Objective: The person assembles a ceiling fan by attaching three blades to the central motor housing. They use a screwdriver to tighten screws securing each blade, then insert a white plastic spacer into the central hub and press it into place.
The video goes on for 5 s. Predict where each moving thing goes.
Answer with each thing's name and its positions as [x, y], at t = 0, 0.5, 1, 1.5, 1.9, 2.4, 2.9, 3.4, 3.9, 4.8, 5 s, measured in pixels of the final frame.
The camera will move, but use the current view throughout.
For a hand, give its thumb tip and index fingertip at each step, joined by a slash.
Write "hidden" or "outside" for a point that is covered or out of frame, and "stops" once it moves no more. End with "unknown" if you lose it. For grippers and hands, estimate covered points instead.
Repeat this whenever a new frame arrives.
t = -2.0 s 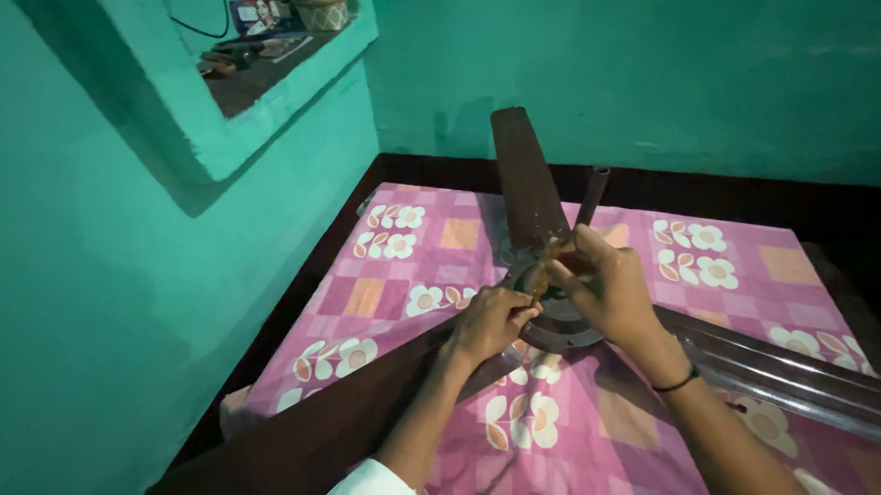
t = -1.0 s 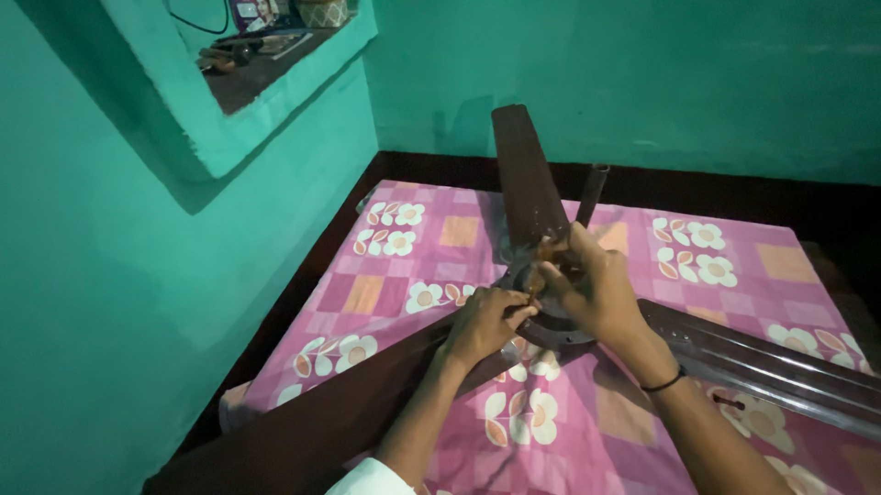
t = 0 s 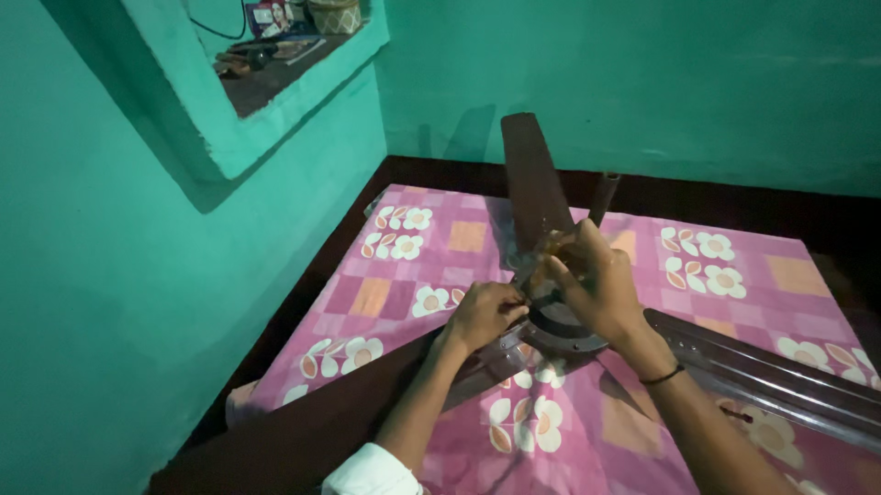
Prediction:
right hand: [549, 260]/[559, 241] [544, 255]/[561, 238] [543, 254]/[561, 244] [532, 257]/[542, 241] [534, 250]/[541, 234] [534, 254]/[543, 233] [529, 255]/[547, 239] [527, 249]/[545, 235] [526, 246]/[553, 236] [530, 256]/[542, 230] [528, 254]/[529, 219]

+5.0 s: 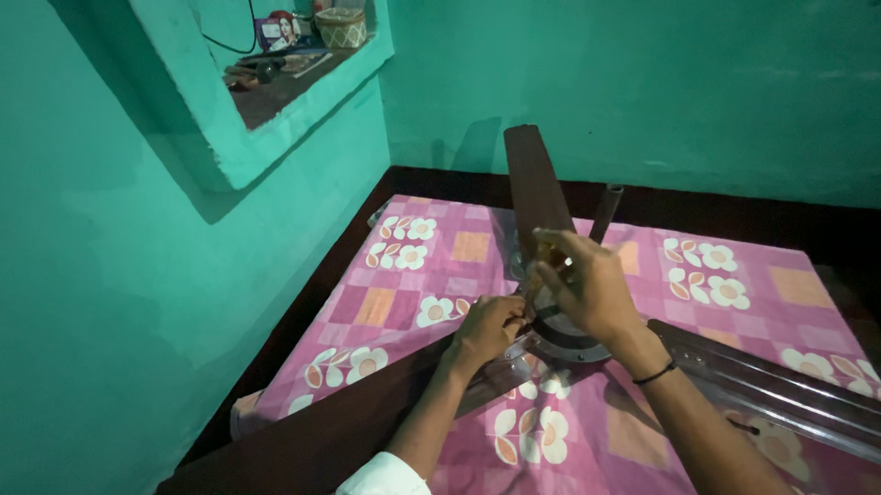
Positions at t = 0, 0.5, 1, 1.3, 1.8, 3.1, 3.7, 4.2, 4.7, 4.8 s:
right hand: [537, 265]/[537, 231] [539, 271]/[541, 237] [538, 270]/[542, 240] [538, 264]/[555, 234] [533, 267]/[541, 231] [549, 268]/[554, 243] [538, 262]/[559, 253] [544, 265]/[563, 246] [539, 275]/[550, 258] [541, 276]/[548, 255]

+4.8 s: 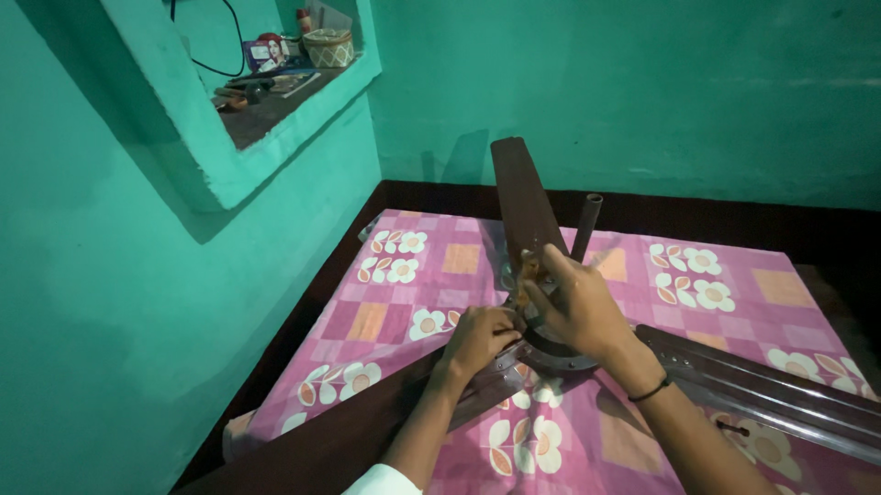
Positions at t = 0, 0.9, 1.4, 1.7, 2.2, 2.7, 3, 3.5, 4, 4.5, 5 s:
yellow-handled screwdriver: [524, 287] [530, 284] [530, 285] [528, 287] [535, 288] [543, 282] [581, 268] [632, 278] [639, 291] [628, 302] [618, 298]
left hand: [520, 332]/[519, 322] [513, 331]/[520, 320] [517, 333]/[520, 322] [516, 334]/[518, 326] [519, 332]/[521, 325] [520, 332]/[519, 322] [538, 368]/[521, 329] [517, 347]/[517, 323] [502, 344]/[513, 317] [655, 456]/[655, 401] [637, 410]/[657, 387]
right hand: [528, 286]/[533, 265] [536, 279]/[539, 249] [536, 280]/[539, 242] [526, 282]/[539, 255] [526, 279]/[549, 266] [542, 281]/[547, 268] [585, 256]/[601, 239] [641, 262]/[657, 246] [649, 281]/[658, 263] [636, 294]/[644, 276] [624, 295]/[630, 274]

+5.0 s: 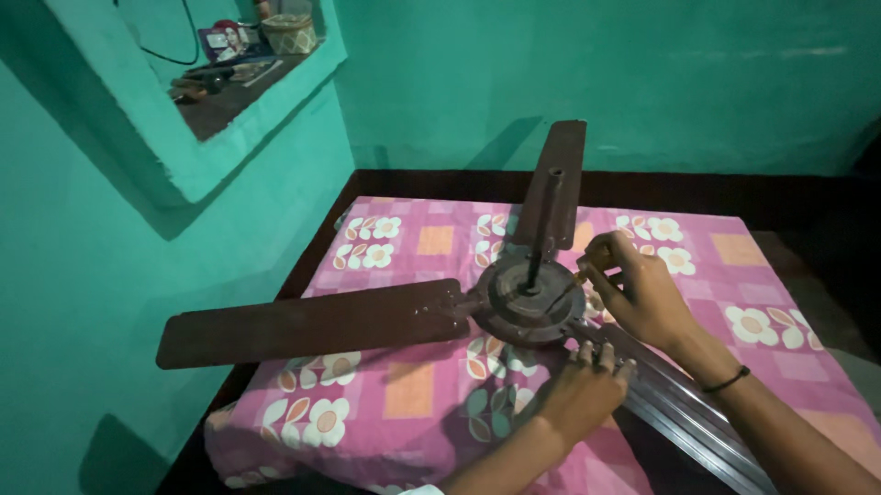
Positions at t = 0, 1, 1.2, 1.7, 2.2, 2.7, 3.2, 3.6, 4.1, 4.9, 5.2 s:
brown three-blade ceiling fan: [529, 297] [527, 301] [532, 303] [534, 306] [535, 301] [541, 309] [542, 317] [548, 307] [555, 307] [537, 317] [537, 314]
yellow-handled screwdriver: [584, 275] [584, 279] [585, 283] [587, 291] [587, 295] [596, 314] [600, 321] [605, 300] [608, 284] [624, 299] [627, 301]
left hand: [608, 381]/[626, 358] [600, 406]/[618, 374] [587, 412]/[611, 383] [544, 418]/[581, 397] [533, 408]/[573, 390] [532, 400]/[582, 383] [495, 389]/[541, 384] [473, 377]/[524, 380] [457, 358]/[502, 373] [547, 372]/[552, 353] [590, 358]/[589, 321]
right hand: [589, 271]/[594, 251] [598, 275]/[601, 257] [598, 282]/[600, 264] [594, 293]/[599, 276] [590, 301]/[594, 278] [595, 318]/[595, 292] [603, 327]/[602, 310] [606, 306]/[607, 291] [620, 291]/[613, 262] [639, 290]/[633, 263] [641, 295]/[638, 270]

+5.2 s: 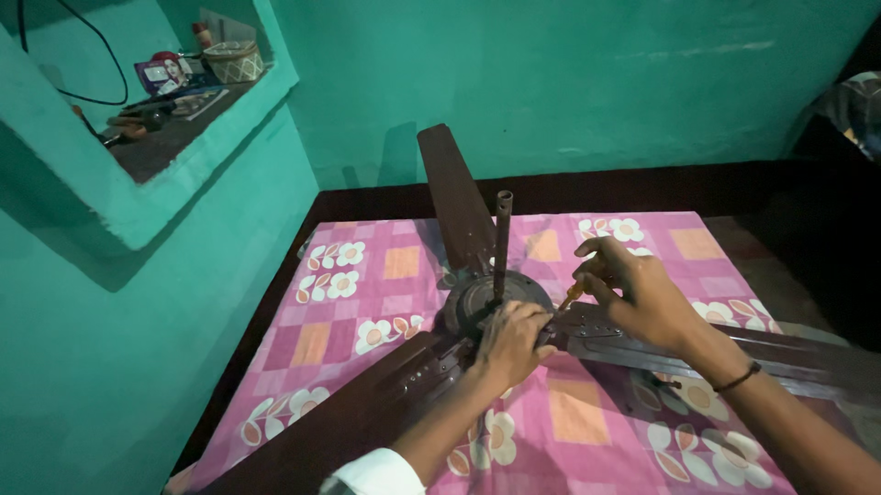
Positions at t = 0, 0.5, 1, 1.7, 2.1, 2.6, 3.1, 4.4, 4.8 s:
yellow-handled screwdriver: [577, 289] [573, 288] [562, 287] [552, 284] [556, 283] [563, 278] [568, 269] stops
left hand: [553, 350]/[548, 313] [548, 321]/[547, 316] [552, 322]/[550, 313] [545, 320]/[544, 310] [551, 319]/[543, 308] [549, 317]/[549, 306] [555, 302]/[559, 292] stops
right hand: [589, 282]/[584, 257] [584, 279]/[579, 258] [567, 281]/[561, 254] [554, 270]/[551, 242] [556, 270]/[555, 238] [564, 273]/[566, 230] [570, 262]/[569, 224] [575, 259]/[567, 225] [567, 254]/[571, 231]

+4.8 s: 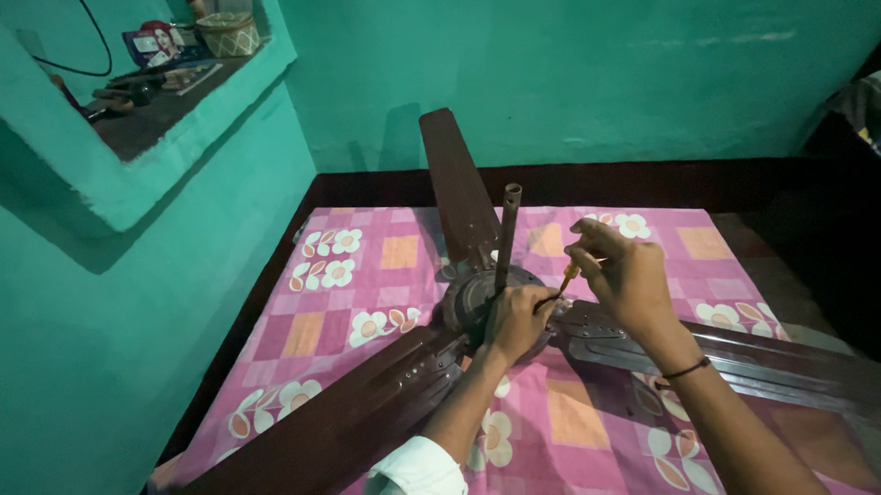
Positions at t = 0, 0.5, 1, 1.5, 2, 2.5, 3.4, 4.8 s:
yellow-handled screwdriver: [573, 268] [565, 269] [560, 267] [566, 266] [557, 270] [579, 263] [669, 269] [571, 300]
left hand: [557, 302]/[559, 291] [555, 302]/[555, 295] [557, 301]/[556, 294] [555, 301]/[558, 293] [553, 301]/[555, 293] [553, 302]/[556, 294] [568, 295]/[561, 289] [540, 320]/[537, 315]
right hand: [573, 253]/[578, 229] [568, 252]/[564, 229] [557, 253]/[557, 226] [563, 247]/[568, 225] [553, 252]/[556, 229] [581, 240]/[587, 219] [683, 238]/[697, 220] [560, 314]/[554, 313]

